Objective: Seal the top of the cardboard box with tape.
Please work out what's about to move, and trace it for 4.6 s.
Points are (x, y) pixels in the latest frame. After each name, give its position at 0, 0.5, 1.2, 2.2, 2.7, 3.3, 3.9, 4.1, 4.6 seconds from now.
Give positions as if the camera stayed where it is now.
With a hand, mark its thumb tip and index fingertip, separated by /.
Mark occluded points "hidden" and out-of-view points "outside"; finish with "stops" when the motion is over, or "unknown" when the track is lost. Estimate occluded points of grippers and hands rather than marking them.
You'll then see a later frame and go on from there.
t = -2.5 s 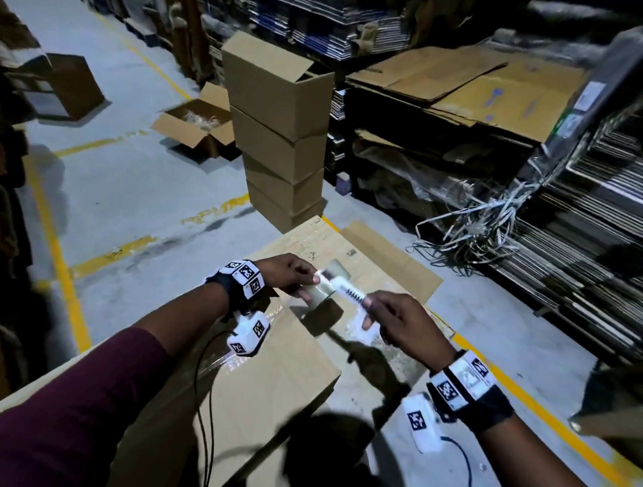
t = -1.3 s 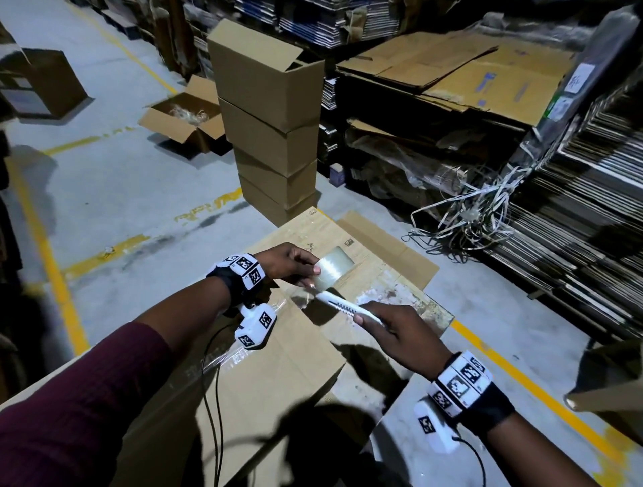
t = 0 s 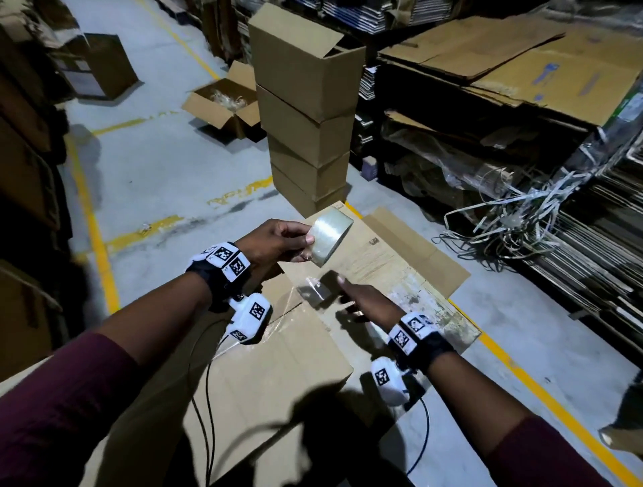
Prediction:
clear packing tape roll: (329, 236) (301, 237) (304, 240) (324, 270) (317, 302) (321, 298) (309, 300) (306, 312) (295, 291)
left hand: (311, 241)/(318, 241) (284, 245)/(293, 242) (288, 251)/(297, 244) (298, 276)/(308, 270) (282, 282)/(291, 254) (283, 271)/(286, 268) (279, 260)/(279, 259) (259, 233)/(262, 237) (246, 232)/(253, 234)
right hand: (337, 272)/(337, 296) (305, 294)/(312, 300) (318, 301)/(321, 304) (326, 289)/(319, 236) (327, 349)/(326, 303) (322, 340)/(330, 301) (291, 327)/(312, 299) (289, 290)/(298, 299) (272, 263)/(299, 286)

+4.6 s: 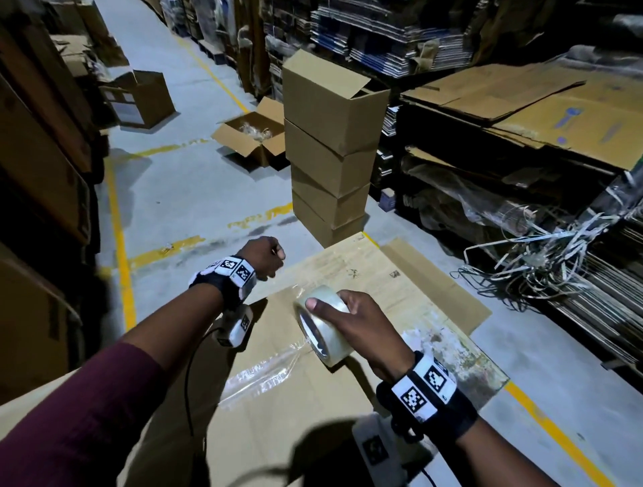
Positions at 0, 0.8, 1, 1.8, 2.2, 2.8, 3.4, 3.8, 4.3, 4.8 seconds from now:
clear packing tape roll: (325, 325) (325, 315) (324, 314) (325, 315) (322, 320) (337, 364) outside outside outside outside
left hand: (274, 260)/(281, 263) (294, 280)/(298, 281) (288, 277)/(295, 278) (289, 276)/(285, 284) (298, 281)/(274, 292) (305, 280)/(285, 304) (306, 283)/(280, 303) (307, 284)/(279, 305) (311, 293)/(282, 308) (314, 330)/(293, 297)
right hand: (305, 296)/(328, 319) (318, 286)/(319, 305) (320, 286)/(317, 306) (321, 283)/(317, 299) (318, 285)/(314, 298) (332, 315)/(344, 339) (403, 415)/(438, 446) (395, 447)/(440, 477) (375, 452)/(421, 473) (307, 415)/(330, 352)

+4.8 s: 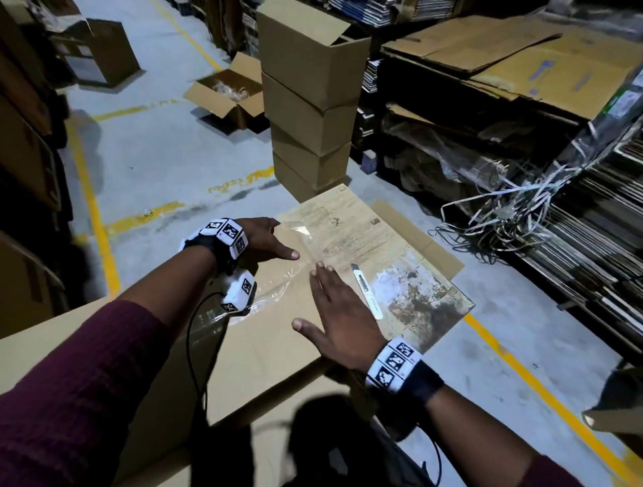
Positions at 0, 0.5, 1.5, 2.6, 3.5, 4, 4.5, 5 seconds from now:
clear packing tape roll: (363, 369) (355, 354) (355, 354) (355, 354) (375, 337) (397, 364) (395, 369) (395, 369)
white utility knife: (367, 292) (367, 292) (367, 292) (367, 292) (366, 279) (427, 281) (415, 293) (395, 283)
left hand: (301, 256)/(279, 233) (290, 232)/(275, 227) (276, 229)/(293, 233) (278, 286)/(276, 278) (349, 317)/(319, 331) (356, 333)/(354, 330) (348, 323)/(354, 331) (351, 323)/(354, 334)
right hand: (297, 317)/(315, 271) (309, 274)/(307, 255) (296, 259)/(315, 276) (285, 285)/(286, 248) (365, 295)/(364, 294) (400, 280)/(384, 283) (387, 285)/(362, 291) (391, 277)/(385, 270)

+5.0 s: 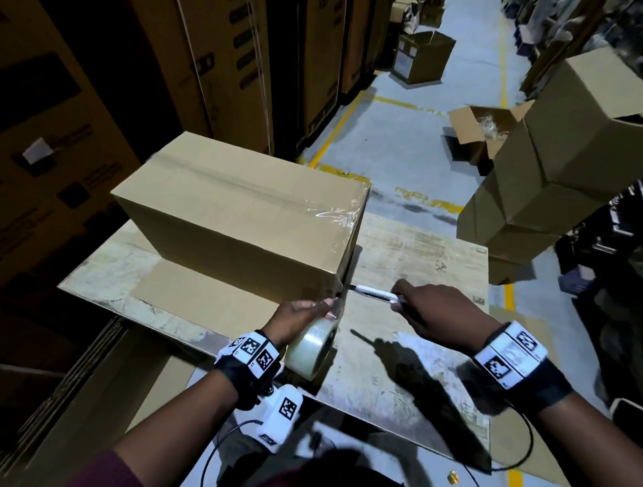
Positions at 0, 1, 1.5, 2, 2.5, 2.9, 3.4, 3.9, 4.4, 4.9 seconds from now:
clear packing tape roll: (310, 347) (368, 360) (393, 368) (372, 375) (372, 374) (374, 356) stops
white utility knife: (376, 293) (431, 341) stops
left hand: (331, 301)/(329, 315) (381, 343)/(386, 337) (401, 362)/(408, 348) (382, 348)/(378, 341) (387, 343)/(382, 345) (365, 278)/(366, 285) (329, 245)/(332, 245) (336, 248)/(337, 247) (336, 252)/(337, 248) (338, 260)/(337, 249)
right hand: (391, 301)/(397, 297) (433, 368)/(444, 358) (407, 332)/(409, 334) (384, 336)/(384, 338) (387, 329)/(402, 330) (365, 282)/(364, 280) (334, 285)/(331, 287) (335, 300)/(332, 297) (343, 270)/(343, 265) (339, 280)/(340, 274)

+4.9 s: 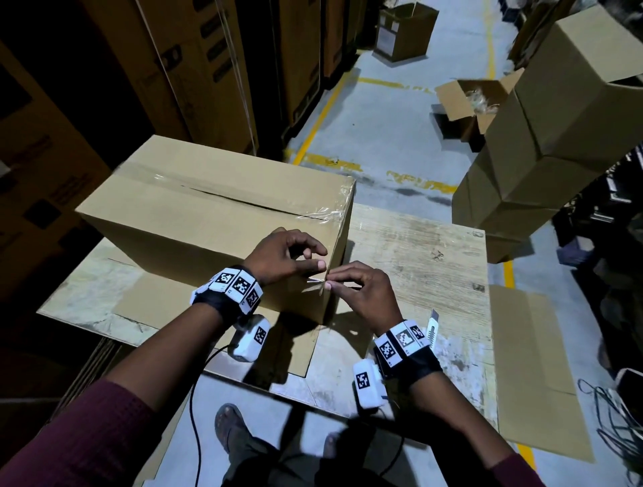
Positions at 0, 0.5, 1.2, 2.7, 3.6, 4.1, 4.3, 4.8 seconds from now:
clear packing tape roll: (372, 360) (372, 360) (372, 360) (372, 360) (372, 360) (372, 360) (372, 360) (381, 348)
long closed cardboard box: (223, 217) (223, 217) (219, 211) (251, 231) (242, 221) (184, 240) (187, 239) (205, 239)
left hand: (325, 266)/(324, 253) (326, 284)/(325, 251) (332, 290)/(320, 251) (120, 212)/(151, 166) (230, 264)/(252, 220) (263, 281)/(265, 220) (263, 279)/(267, 221) (347, 338)/(343, 341)
right hand: (328, 286)/(329, 280) (324, 285)/(332, 283) (320, 187)/(338, 169) (87, 263)/(130, 217) (300, 192)/(342, 175) (278, 223)/(301, 230) (290, 226)/(310, 239) (366, 351)/(390, 356)

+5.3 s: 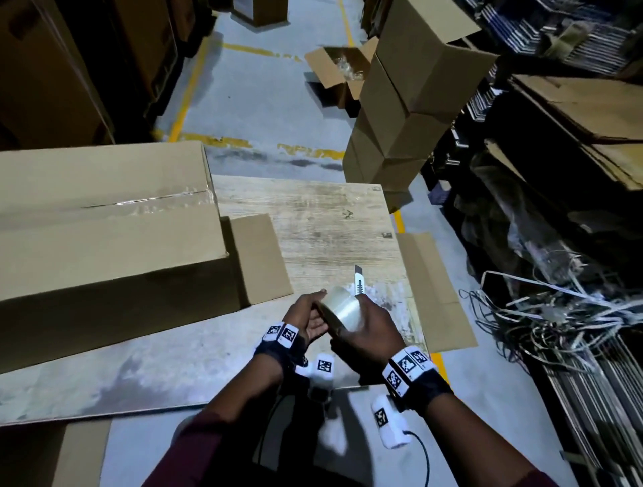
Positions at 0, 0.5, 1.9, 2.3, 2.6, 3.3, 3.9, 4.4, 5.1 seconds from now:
clear packing tape roll: (340, 310) (375, 281) (168, 138) (169, 134) (178, 138) (182, 141) (191, 220) (179, 270) (203, 319)
left hand: (328, 293)/(333, 304) (338, 259)/(340, 262) (194, 132)/(187, 135) (192, 133)/(194, 135) (203, 132)/(200, 143) (202, 144)/(194, 154) (216, 148)/(205, 155) (214, 148)/(193, 158) (212, 145)/(179, 157)
right hand: (333, 328)/(344, 310) (367, 305)/(379, 277) (178, 134)/(194, 157) (172, 110)/(208, 163) (172, 111)/(220, 169) (185, 120)/(206, 156) (209, 181)/(217, 232) (202, 223)/(220, 266) (207, 272)/(234, 318)

